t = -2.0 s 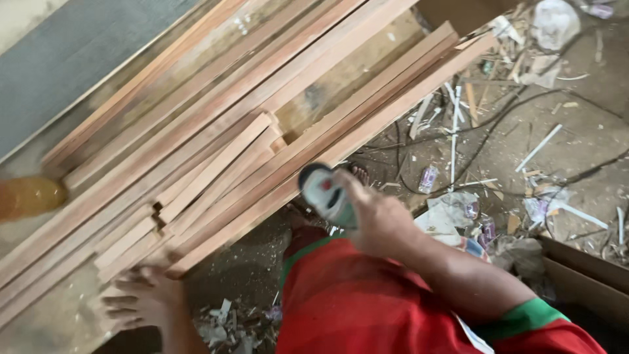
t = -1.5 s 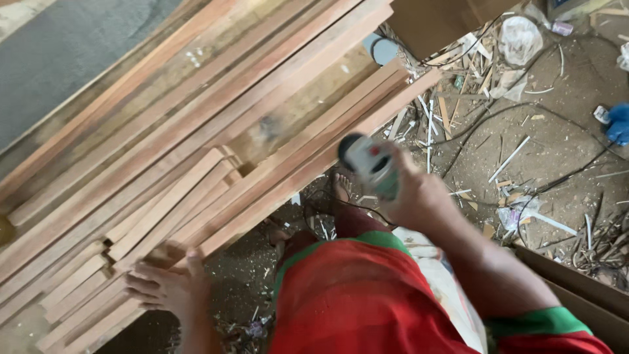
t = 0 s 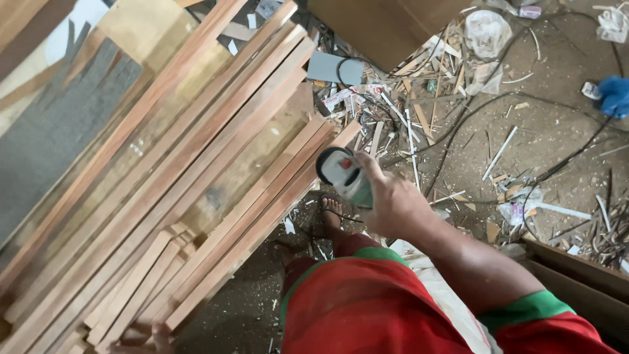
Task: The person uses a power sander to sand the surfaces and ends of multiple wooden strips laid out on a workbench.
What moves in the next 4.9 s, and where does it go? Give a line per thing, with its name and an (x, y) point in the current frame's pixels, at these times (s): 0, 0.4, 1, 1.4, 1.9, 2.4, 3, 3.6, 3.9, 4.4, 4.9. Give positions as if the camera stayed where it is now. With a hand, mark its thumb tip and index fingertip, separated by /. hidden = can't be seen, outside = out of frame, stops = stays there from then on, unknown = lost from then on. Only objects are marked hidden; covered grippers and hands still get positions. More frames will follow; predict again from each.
green and black power sander: (351, 181) (447, 147) (442, 183) (441, 185) (431, 174) (425, 148) (417, 143) (422, 158) (436, 199) (445, 196) (436, 199)
long pinkish wooden strip: hidden (233, 262) (242, 241) (240, 241) (250, 239) (263, 224) (265, 222) (264, 221) (246, 220) (116, 269) outside
right hand: (368, 207)/(359, 157) (429, 162)/(456, 114) (429, 189)/(448, 152) (426, 192)/(443, 154) (424, 179)/(424, 137) (424, 153)/(401, 115) (419, 154)/(395, 116) (422, 163)/(403, 131) (433, 195)/(427, 171) (442, 191)/(432, 176) (435, 192)/(420, 179)

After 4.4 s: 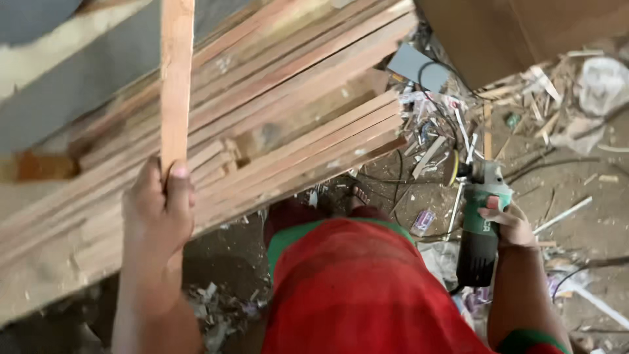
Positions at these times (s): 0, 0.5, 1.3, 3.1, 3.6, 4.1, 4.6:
green and black power sander: (482, 216) (471, 215) (506, 193) (408, 152) (430, 172) (320, 255) (265, 307)
long pinkish wooden strip: (175, 138) (52, 338) (212, 193) (216, 194) (224, 189) (215, 195) (205, 217)
left hand: (178, 167)/(183, 181) (16, 278)/(20, 296) (130, 241)/(136, 242) (183, 238)/(185, 234) (150, 238)/(136, 249) (172, 228)/(166, 231) (169, 245)/(167, 239)
right hand: (481, 209)/(477, 192) (473, 206)/(462, 190) (511, 195)/(507, 188) (404, 155)/(389, 148) (420, 171)/(415, 170) (314, 246)/(324, 218) (253, 302)/(280, 270)

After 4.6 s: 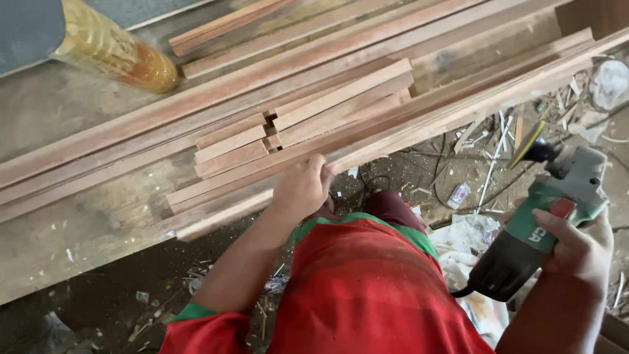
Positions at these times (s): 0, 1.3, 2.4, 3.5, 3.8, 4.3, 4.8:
green and black power sander: (545, 224) (413, 245) (215, 253) (199, 258) (213, 251) (220, 250) (280, 232)
long pinkish wooden strip: (393, 141) (361, 152) (298, 167) (288, 165) (284, 166) (296, 165) (299, 167)
left hand: (337, 173)/(319, 170) (205, 199)/(205, 193) (191, 210)/(197, 210) (194, 206)/(200, 207) (185, 207)/(198, 208) (191, 219)/(197, 214) (187, 212)/(191, 216)
right hand: (541, 217)/(561, 185) (396, 263)/(430, 216) (209, 282)/(225, 226) (198, 286)/(208, 228) (206, 278)/(224, 224) (213, 277)/(231, 222) (267, 243)/(285, 205)

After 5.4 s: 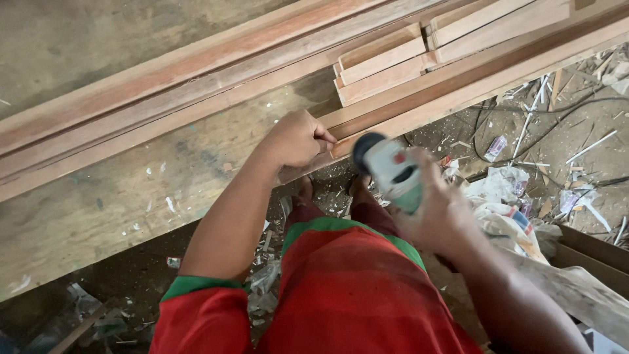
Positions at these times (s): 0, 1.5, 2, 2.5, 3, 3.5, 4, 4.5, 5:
green and black power sander: (395, 179) (507, 128) (566, 107) (591, 97) (551, 105) outside (578, 98) outside outside
long pinkish wooden strip: (491, 84) (546, 61) (553, 58) (565, 53) (531, 70) (572, 50) (598, 39) (576, 48) (571, 53)
left hand: (331, 152)/(335, 151) (326, 150)/(338, 138) (355, 140)/(341, 136) (356, 140)/(338, 137) (343, 142)/(320, 147) (406, 108)/(371, 106) (429, 96)/(394, 86) (457, 94)/(398, 85) (524, 86)/(506, 58)
right hand: (393, 210)/(407, 151) (511, 162)/(520, 104) (566, 139)/(581, 80) (579, 115)/(603, 70) (562, 133)/(564, 80) outside (601, 125)/(585, 72) outside outside

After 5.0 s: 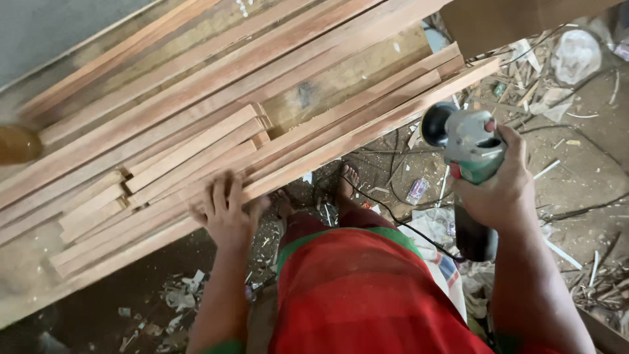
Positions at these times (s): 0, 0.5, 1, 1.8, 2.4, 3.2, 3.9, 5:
green and black power sander: (475, 165) (483, 174) (342, 180) (531, 92) (386, 145) (485, 98) (545, 140) (536, 97)
long pinkish wooden strip: (314, 159) (293, 166) (288, 166) (292, 167) (290, 163) (291, 164) (327, 140) (358, 123)
left hand: (259, 199)/(236, 177) (253, 197)/(232, 177) (274, 159)/(261, 169) (274, 161)/(258, 166) (273, 161)/(258, 167) (265, 162)/(250, 169) (395, 121)/(377, 99) (393, 109)/(382, 100)
right hand: (459, 176)/(499, 129) (464, 191)/(501, 139) (358, 209)/(348, 151) (516, 112)/(546, 58) (410, 172)/(399, 117) (493, 125)/(510, 72) (531, 140)/(561, 104) (542, 104)/(518, 63)

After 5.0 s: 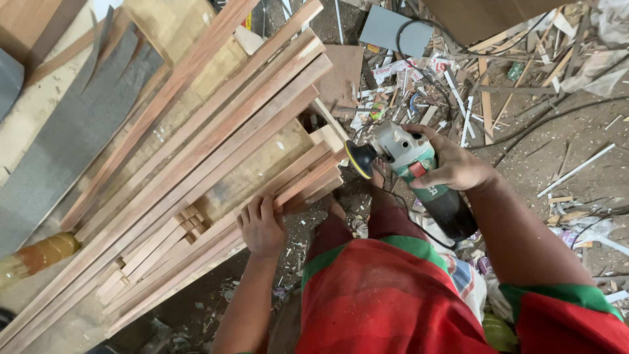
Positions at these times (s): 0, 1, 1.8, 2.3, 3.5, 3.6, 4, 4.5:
green and black power sander: (418, 175) (414, 167) (430, 227) (342, 289) (380, 275) (384, 268) (369, 269) (321, 298)
long pinkish wooden strip: (241, 231) (253, 217) (231, 235) (191, 261) (208, 245) (208, 245) (201, 250) (201, 250)
long reddish wooden strip: (165, 98) (165, 98) (165, 98) (165, 98) (165, 98) (165, 98) (165, 98) (209, 76)
left hand: (279, 205)/(271, 196) (279, 207)/(271, 196) (209, 258)/(206, 246) (200, 272)/(186, 249) (202, 270)/(192, 251) (203, 270)/(192, 250) (175, 260)/(168, 243) (137, 143)/(126, 128)
right hand: (417, 186)/(402, 135) (416, 181)/(399, 132) (427, 223)/(440, 201) (336, 286)/(349, 262) (373, 268)/(389, 250) (378, 261)/(394, 244) (365, 262)/(379, 238) (319, 291)/(339, 276)

